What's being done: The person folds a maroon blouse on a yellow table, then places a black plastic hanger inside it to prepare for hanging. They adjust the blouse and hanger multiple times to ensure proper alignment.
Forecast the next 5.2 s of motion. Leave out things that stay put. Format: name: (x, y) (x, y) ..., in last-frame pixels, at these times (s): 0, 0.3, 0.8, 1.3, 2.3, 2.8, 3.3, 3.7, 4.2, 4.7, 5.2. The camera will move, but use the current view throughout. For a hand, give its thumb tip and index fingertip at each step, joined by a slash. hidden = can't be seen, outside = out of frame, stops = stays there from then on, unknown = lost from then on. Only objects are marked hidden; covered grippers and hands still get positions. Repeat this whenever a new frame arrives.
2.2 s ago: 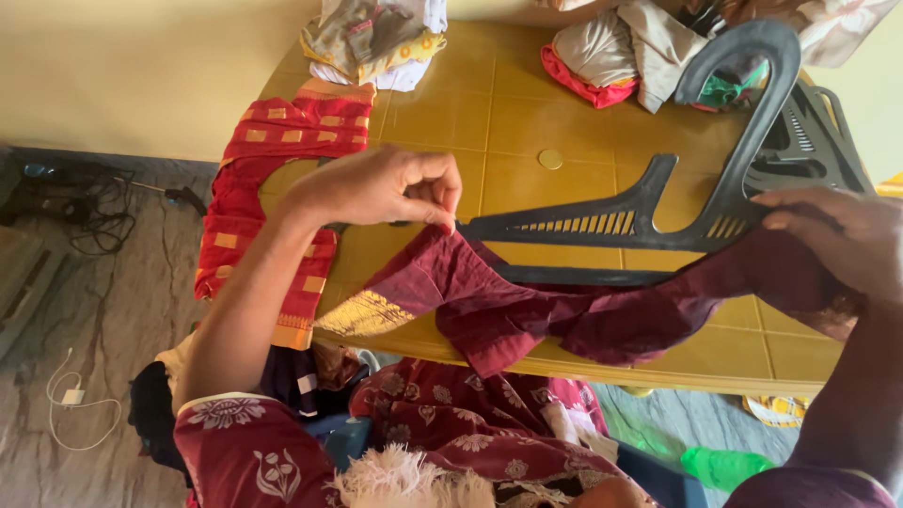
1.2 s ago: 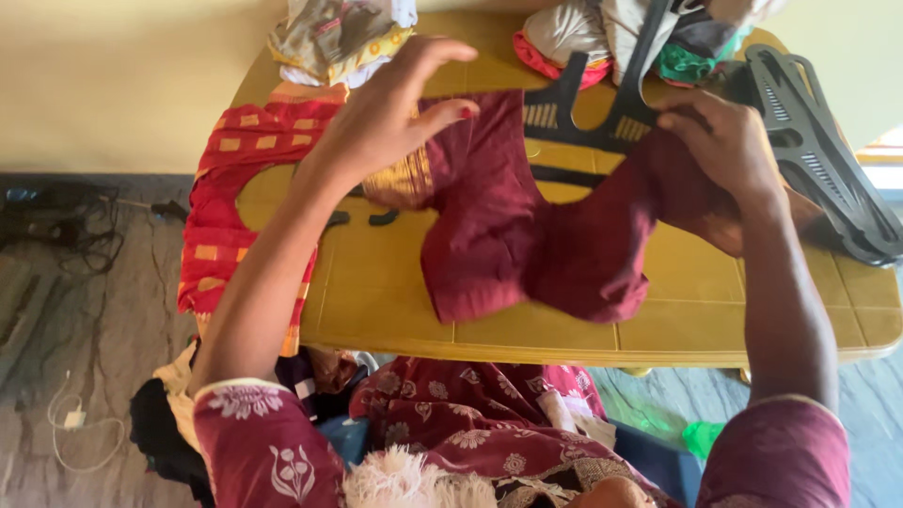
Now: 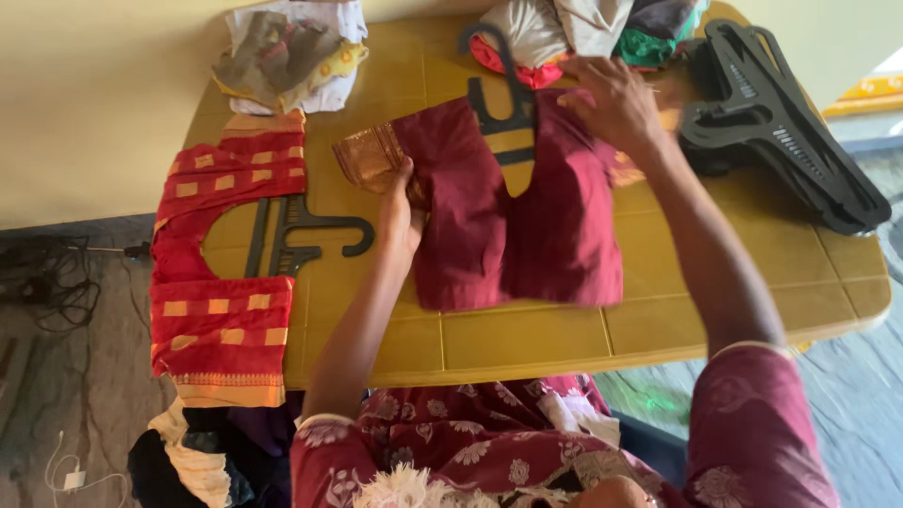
maroon blouse with gold cuffs: (511, 219) (488, 197) (496, 187) (498, 210) (501, 205) (491, 210) (491, 210) (484, 202) (496, 208) (487, 207) (487, 207)
black plastic hanger: (508, 124) (472, 137) (479, 126) (481, 146) stops
left hand: (407, 164)/(416, 161) (384, 153)/(361, 158) (455, 266)/(443, 223) (437, 261)/(417, 267) (543, 265)/(546, 240) (471, 228)/(453, 179) (472, 228)/(457, 179) (477, 225)/(463, 212) (455, 200)/(448, 196) (415, 179)/(408, 169) (381, 178)/(367, 163)
right hand: (560, 106)/(563, 75) (559, 208)/(553, 180) (588, 241)/(580, 215) (590, 256)/(591, 260) (546, 156)/(546, 135) (547, 155)/(547, 136) (490, 240)/(480, 205) (492, 233)/(485, 213) (497, 272)/(489, 276) (510, 348)/(478, 360) (549, 458)/(523, 468)

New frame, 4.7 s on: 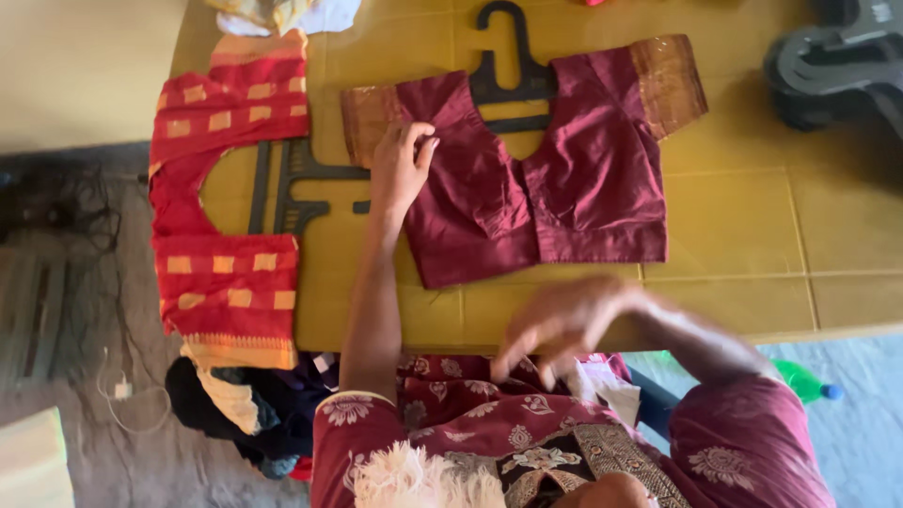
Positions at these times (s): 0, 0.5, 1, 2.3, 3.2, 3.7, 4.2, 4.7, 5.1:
black plastic hanger: (511, 93) (511, 93) (511, 93) (511, 93) (511, 93) (511, 93) (525, 108) (538, 91) (525, 112)
left hand: (436, 142)/(427, 130) (396, 136)/(379, 118) (399, 135)/(383, 120) (426, 141)/(400, 114) (465, 142)/(457, 122) (478, 90)/(460, 82) (495, 73)/(487, 73) (519, 88)/(507, 65) (523, 272)/(524, 222)
right hand: (538, 376)/(500, 381) (574, 497)/outside (567, 490)/(548, 484) outside (559, 147)/(564, 124) (557, 145)/(558, 120) (544, 151)/(549, 134) (556, 133)/(558, 111) (559, 130)/(563, 118)

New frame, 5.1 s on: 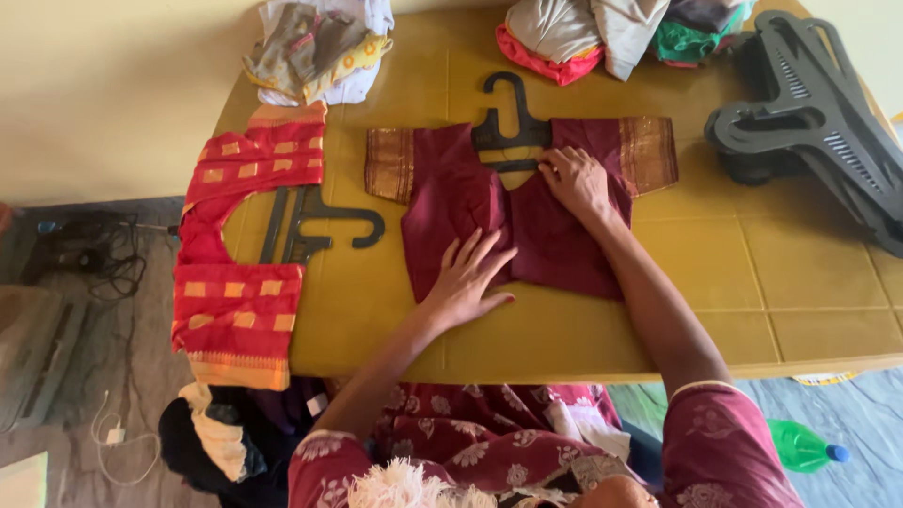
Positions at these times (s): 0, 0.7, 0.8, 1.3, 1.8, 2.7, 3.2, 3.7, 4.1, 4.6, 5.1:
maroon blouse with gold cuffs: (509, 206) (510, 197) (510, 197) (511, 202) (514, 196) (521, 206) (518, 212) (511, 208) (511, 191) (523, 196) (526, 220)
left hand: (510, 288)/(511, 242) (426, 286)/(425, 271) (423, 281)/(417, 266) (418, 258)/(411, 239) (424, 271)/(406, 212) (419, 281)/(391, 226) (432, 267)/(419, 228) (426, 265)/(429, 243) (426, 268)/(429, 249) (416, 261)/(419, 242) (430, 308)/(436, 291)
right hand: (542, 166)/(545, 157) (586, 284)/(589, 263) (587, 289)/(594, 265) (628, 260)/(617, 246) (627, 274)/(628, 229) (655, 283)/(645, 236) (569, 315)/(569, 305) (456, 274)/(457, 245) (458, 259)/(460, 243) (536, 239)/(534, 247) (592, 267)/(595, 258)

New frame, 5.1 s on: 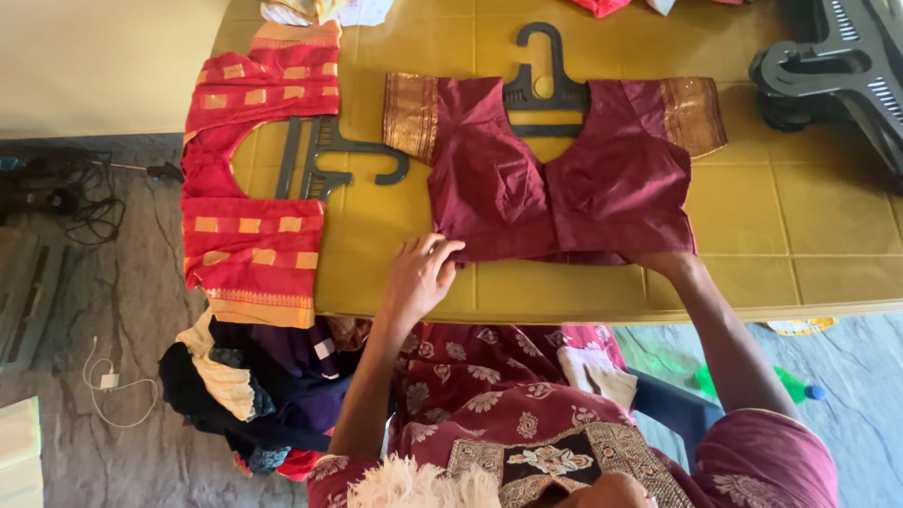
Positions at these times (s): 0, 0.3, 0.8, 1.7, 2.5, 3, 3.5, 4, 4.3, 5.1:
maroon blouse with gold cuffs: (545, 176) (546, 183) (539, 175) (530, 148) (530, 148) (535, 185) (536, 191) (535, 192) (535, 192) (536, 201)
black plastic hanger: (545, 102) (545, 102) (545, 102) (545, 102) (545, 102) (545, 102) (552, 119) (549, 123) (549, 123) (556, 129)
left hand: (449, 263)/(456, 246) (449, 266)/(450, 265) (503, 126)/(500, 127) (499, 90)/(473, 61) (501, 88)/(476, 58) (519, 131)/(497, 92) (537, 158)/(519, 113) (470, 120)/(459, 78) (468, 140)/(454, 94) (477, 147)/(467, 111)
right hand: (608, 228)/(610, 219) (612, 296)/(601, 268) (632, 473)/(621, 440) (675, 374)/(660, 353) (688, 322)/(693, 319) (610, 91)/(612, 85) (580, 143)/(578, 102) (627, 112)/(644, 77) (608, 149)/(629, 94) (608, 132)/(612, 93)

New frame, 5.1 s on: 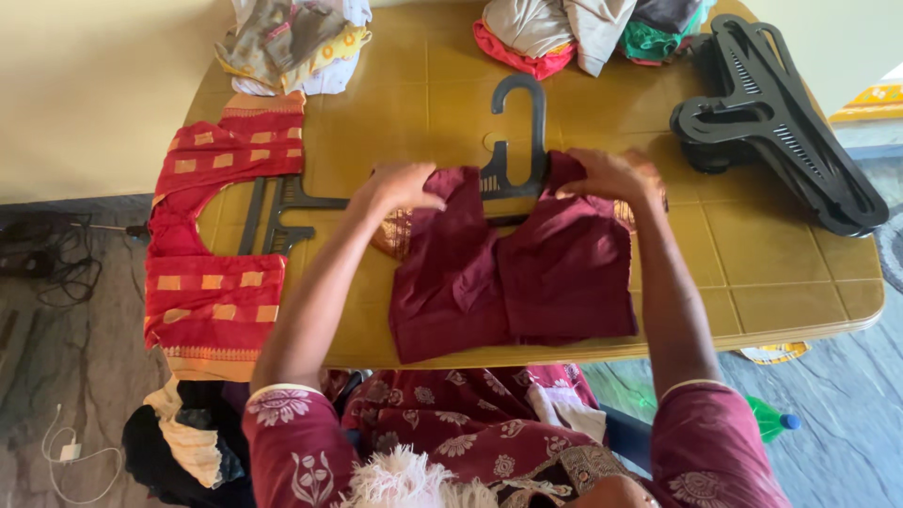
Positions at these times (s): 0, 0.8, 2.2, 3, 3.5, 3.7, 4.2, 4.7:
maroon blouse with gold cuffs: (499, 257) (503, 154) (505, 186) (504, 182) (500, 186) (500, 188) (496, 194) (497, 207)
black plastic hanger: (512, 190) (502, 205) (506, 242) (506, 242) (506, 242) (506, 242) (505, 249) (507, 261)
left hand: (440, 210)/(429, 177) (425, 200)/(439, 186) (468, 167)/(455, 148) (464, 154)/(441, 129) (479, 279)/(462, 237) (468, 277)/(458, 254) (463, 280)/(460, 268) (468, 285)/(466, 277)
right hand: (558, 192)/(559, 158) (561, 223)/(540, 202) (537, 153)/(542, 134) (560, 149)/(574, 123) (562, 145)/(574, 120) (559, 174)/(562, 149) (532, 357)/(526, 335) (544, 366)/(551, 361)

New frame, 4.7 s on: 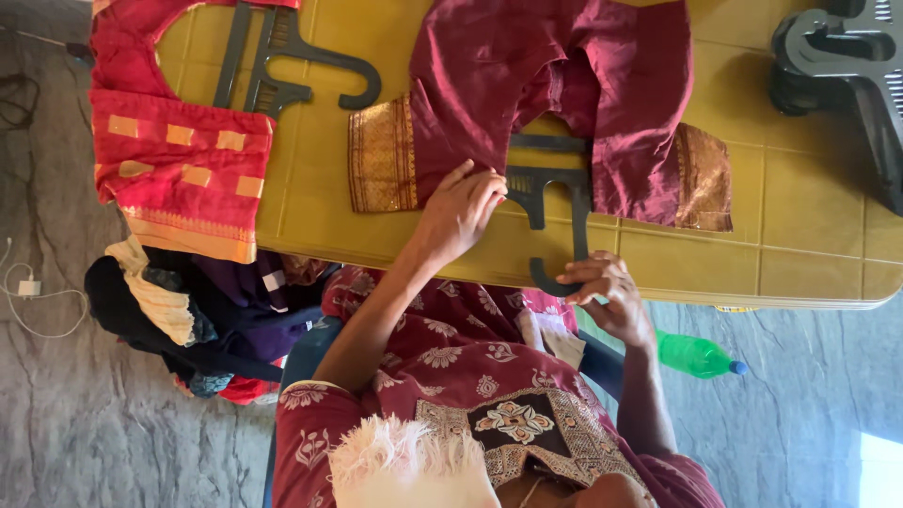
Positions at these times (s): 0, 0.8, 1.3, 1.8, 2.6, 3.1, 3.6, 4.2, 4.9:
maroon blouse with gold cuffs: (553, 104) (549, 117) (546, 119) (560, 114) (674, 188) (534, 184) (542, 140) (551, 124) (551, 133)
black plastic hanger: (550, 175) (549, 197) (537, 199) (545, 189) (678, 123) (557, 58) (563, 45) (585, 35) (580, 35)
left hand: (500, 196)/(499, 186) (382, 199)/(359, 168) (487, 227)/(487, 179) (473, 224)/(479, 174) (529, 130)/(551, 67) (489, 32)/(486, 5) (533, 26)/outside (567, 81)/(581, 27) (575, 86)/(591, 38)
right hand: (564, 299)/(576, 297) (572, 304)/(553, 299) (547, 307)/(528, 301) (570, 282)/(559, 262) (866, 203)/outside (685, 74)/(680, 60) (672, 35)/(673, 28) (638, 43)/(639, 29) (637, 39)/(634, 31)

